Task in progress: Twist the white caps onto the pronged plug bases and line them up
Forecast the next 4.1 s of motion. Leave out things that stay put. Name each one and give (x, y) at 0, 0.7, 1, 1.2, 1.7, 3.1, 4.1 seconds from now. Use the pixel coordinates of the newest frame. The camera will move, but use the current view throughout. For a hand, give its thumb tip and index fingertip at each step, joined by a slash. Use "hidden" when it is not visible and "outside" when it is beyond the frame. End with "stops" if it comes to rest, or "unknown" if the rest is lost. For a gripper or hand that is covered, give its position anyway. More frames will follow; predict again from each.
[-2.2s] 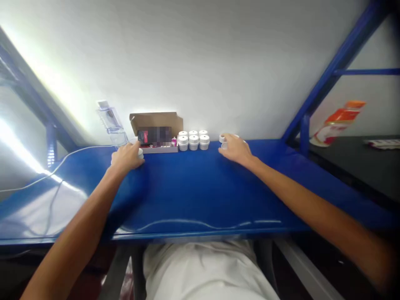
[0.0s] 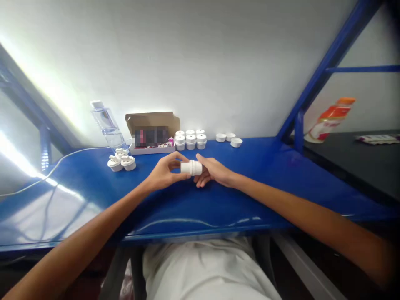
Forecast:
white plug cap: (197, 168) (196, 167) (196, 166) (196, 165) (215, 150) (210, 132) (210, 132)
white pronged plug base: (186, 168) (185, 167) (185, 166) (185, 166) (215, 158) (210, 139) (210, 139)
white plug cap: (221, 137) (221, 137) (221, 137) (221, 137) (221, 137) (219, 138) (211, 151)
white pronged plug base: (128, 163) (128, 163) (128, 163) (128, 163) (128, 163) hidden (169, 166)
left hand: (191, 176)/(186, 164) (191, 174)/(185, 163) (191, 173)/(184, 163) (191, 174)/(184, 164) (190, 179)/(190, 175) (160, 163)/(158, 157) (173, 174)/(173, 157)
right hand: (194, 155)/(190, 168) (195, 162)/(194, 158) (194, 166)/(193, 161) (194, 165)/(193, 166) (211, 151)/(211, 147) (216, 149)/(217, 141) (210, 154)/(207, 149)

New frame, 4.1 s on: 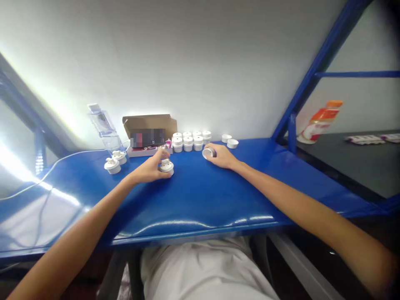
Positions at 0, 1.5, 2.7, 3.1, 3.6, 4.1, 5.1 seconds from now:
white plug cap: (208, 152) (191, 169) (191, 168) (192, 167) (212, 139) stops
white pronged plug base: (166, 167) (181, 170) (181, 168) (182, 169) (210, 147) stops
white plug cap: (233, 143) (233, 143) (233, 143) (233, 143) (233, 143) (231, 141) (192, 157)
white pronged plug base: (112, 167) (112, 167) (112, 167) (112, 167) (112, 167) (138, 169) (188, 174)
left hand: (171, 176)/(171, 159) (185, 174)/(183, 167) (187, 175)/(179, 165) (189, 178)/(181, 169) (167, 160)/(164, 159) (136, 159)/(125, 155) (190, 180)/(191, 169)
right hand: (207, 155)/(204, 151) (196, 175)/(192, 164) (193, 169)/(192, 160) (191, 166)/(189, 167) (211, 151)/(213, 142) (228, 146)/(230, 137) (195, 158)/(190, 152)

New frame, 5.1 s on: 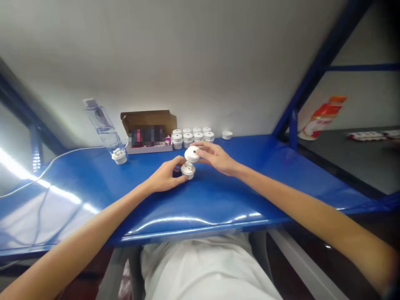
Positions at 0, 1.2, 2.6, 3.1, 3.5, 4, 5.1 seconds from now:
white plug cap: (192, 154) (191, 162) (219, 133) (216, 129) stops
white pronged plug base: (188, 171) (181, 163) (219, 140) (217, 137) stops
white plug cap: (227, 135) (227, 135) (227, 135) (227, 135) (227, 142) (192, 154) (192, 165)
white pronged plug base: (119, 156) (119, 156) (119, 156) (119, 156) (131, 153) (183, 170) (180, 164)
left hand: (190, 178)/(191, 166) (183, 162)/(183, 160) (159, 149)/(158, 152) (125, 141)/(118, 141) (142, 156)/(132, 151) (192, 182)/(186, 172) (186, 164)/(186, 165)
right hand: (195, 155)/(190, 149) (188, 169)/(189, 159) (220, 142)/(227, 138) (223, 145)/(221, 133) (222, 147)/(222, 138) (189, 165)/(189, 149) (193, 173)/(188, 161)

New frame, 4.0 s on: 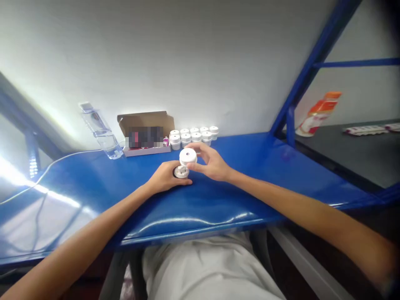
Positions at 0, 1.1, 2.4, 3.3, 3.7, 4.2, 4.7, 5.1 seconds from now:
white plug cap: (188, 157) (189, 166) (194, 167) (200, 158) (219, 135) stops
white pronged plug base: (181, 172) (179, 166) (183, 168) (194, 163) (218, 142) stops
left hand: (191, 183)/(185, 173) (184, 165)/(185, 166) (189, 171)/(182, 164) (184, 171)/(189, 165) (183, 175)/(183, 174) (181, 173)/(179, 160) (181, 174)/(177, 159) unknown
right hand: (188, 166)/(187, 150) (192, 174)/(186, 162) (190, 162)/(190, 170) (197, 151)/(199, 157) (218, 145)/(223, 139) (204, 159)/(211, 161) (224, 140)/(227, 141) (218, 145)/(220, 142)

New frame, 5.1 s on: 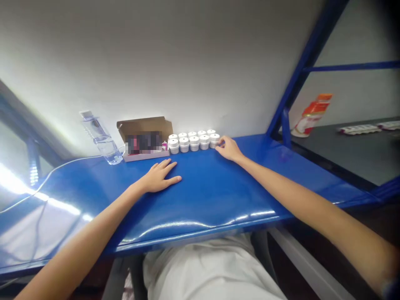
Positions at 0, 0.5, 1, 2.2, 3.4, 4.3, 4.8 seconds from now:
right hand: (217, 148)/(219, 145) (217, 148)/(220, 149) (213, 153)/(219, 156) (198, 176)/(189, 160) (197, 167)/(192, 161) (197, 167)/(192, 161) (199, 163)/(194, 158)

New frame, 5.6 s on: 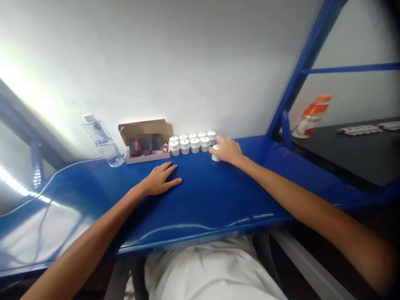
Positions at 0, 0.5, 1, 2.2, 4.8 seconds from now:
white plug cap: (216, 149) (205, 167) (197, 178) (192, 166) (224, 138)
white pronged plug base: (216, 157) (201, 174) (192, 186) (163, 159) hidden
left hand: (181, 181)/(177, 166) (192, 188)/(192, 170) (197, 191)/(187, 184) (164, 156)/(164, 169) unknown
right hand: (210, 149)/(215, 145) (198, 158)/(204, 168) (192, 169)/(196, 180) (193, 172)/(188, 164) (218, 150)/(215, 134)

